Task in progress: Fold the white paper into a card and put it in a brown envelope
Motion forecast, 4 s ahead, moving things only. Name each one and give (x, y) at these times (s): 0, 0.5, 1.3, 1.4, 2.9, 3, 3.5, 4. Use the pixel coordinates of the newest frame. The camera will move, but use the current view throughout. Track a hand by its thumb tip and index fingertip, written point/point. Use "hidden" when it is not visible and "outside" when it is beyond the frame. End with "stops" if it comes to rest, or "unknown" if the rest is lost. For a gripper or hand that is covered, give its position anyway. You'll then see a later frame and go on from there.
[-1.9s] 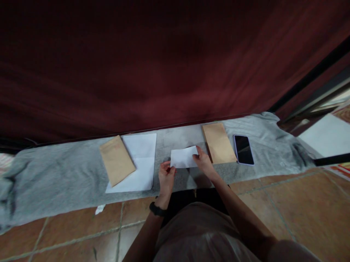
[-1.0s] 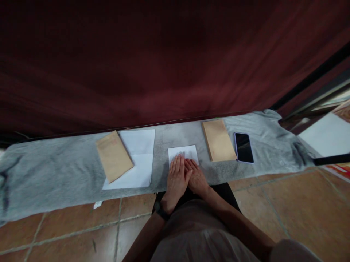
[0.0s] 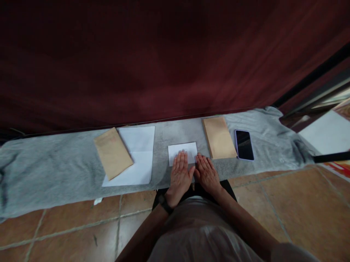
left hand: (192, 167)/(187, 154) (187, 165)/(187, 153) (176, 161)/(174, 149) (186, 160)/(186, 148) (180, 158)/(173, 147) (181, 158)/(173, 147) (181, 157)/(174, 147) (197, 166)/(198, 156)
right hand: (195, 170)/(195, 157) (190, 165)/(188, 153) (191, 160)/(193, 148) (192, 160)/(192, 148) (191, 154)/(193, 143) (192, 154)/(194, 143) (188, 172)/(186, 160) (192, 176)/(189, 168)

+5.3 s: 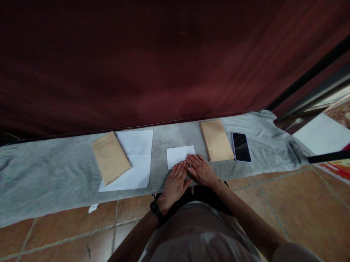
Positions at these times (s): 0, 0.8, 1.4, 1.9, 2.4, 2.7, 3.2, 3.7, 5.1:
left hand: (191, 180)/(189, 166) (192, 181)/(188, 169) (191, 181)/(189, 167) (184, 182)/(181, 170) (184, 182)/(181, 169) (182, 178)/(180, 166) (182, 165)/(183, 154) (182, 162)/(181, 151) (185, 174)/(180, 160)
right hand: (189, 169)/(185, 160) (183, 169)/(179, 161) (182, 158)/(178, 151) (172, 167)/(168, 160) (171, 159)/(168, 150) (181, 171)/(178, 161) (187, 168)/(182, 159) (187, 168)/(186, 156) (192, 176)/(191, 162)

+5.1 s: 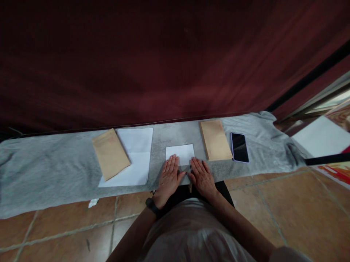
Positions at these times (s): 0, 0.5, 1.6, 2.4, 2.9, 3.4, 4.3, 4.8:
left hand: (183, 173)/(178, 159) (197, 171)/(194, 157) (173, 157)/(164, 147) (184, 166)/(184, 154) (183, 166)/(183, 154) (191, 170)/(193, 160) (191, 157)/(189, 146) (182, 160)/(177, 150)
right hand: (190, 174)/(190, 161) (192, 175)/(191, 162) (191, 174)/(191, 161) (186, 158)/(184, 149) (189, 165)/(187, 156) (192, 175)/(189, 166) stops

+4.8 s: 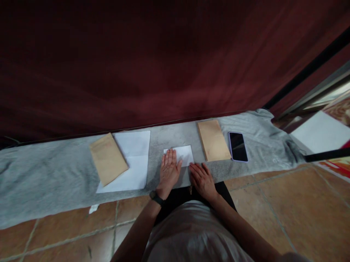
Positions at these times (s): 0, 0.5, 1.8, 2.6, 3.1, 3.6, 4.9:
left hand: (181, 162)/(175, 152) (185, 177)/(180, 163) (175, 161)/(170, 151) (170, 161)/(167, 152) unknown
right hand: (192, 177)/(188, 168) (192, 177)/(188, 168) (184, 159)/(185, 148) (184, 159)/(185, 148) (184, 159)/(186, 149) (181, 167)/(181, 153) (194, 162)/(193, 152)

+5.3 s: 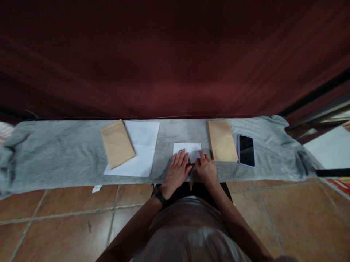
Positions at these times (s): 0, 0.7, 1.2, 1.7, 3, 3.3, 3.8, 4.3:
left hand: (189, 166)/(188, 154) (189, 168)/(188, 155) (184, 166)/(180, 153) (193, 159)/(191, 147) (176, 161)/(174, 150) (175, 162)/(174, 150) (184, 172)/(183, 159) (195, 159)/(193, 148)
right hand: (199, 159)/(199, 152) (188, 164)/(189, 153) (191, 164)/(194, 152) (193, 163)/(193, 152) (188, 162)/(189, 151) (192, 161)/(193, 151) (193, 170)/(193, 158) (194, 174)/(193, 162)

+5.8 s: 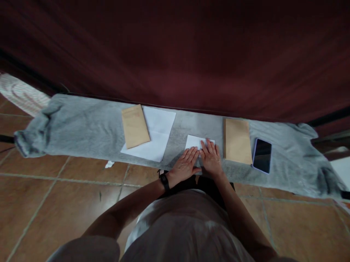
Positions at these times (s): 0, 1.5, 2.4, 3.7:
brown envelope: (135, 127) (130, 129) (174, 144) (175, 156)
left hand: (201, 170)/(199, 153) (132, 143)/(118, 139) (179, 156)/(180, 153) (181, 169)/(187, 147)
right hand: (201, 152)/(202, 142) (198, 162)/(200, 151) (192, 156)/(189, 149) (199, 161)/(194, 160)

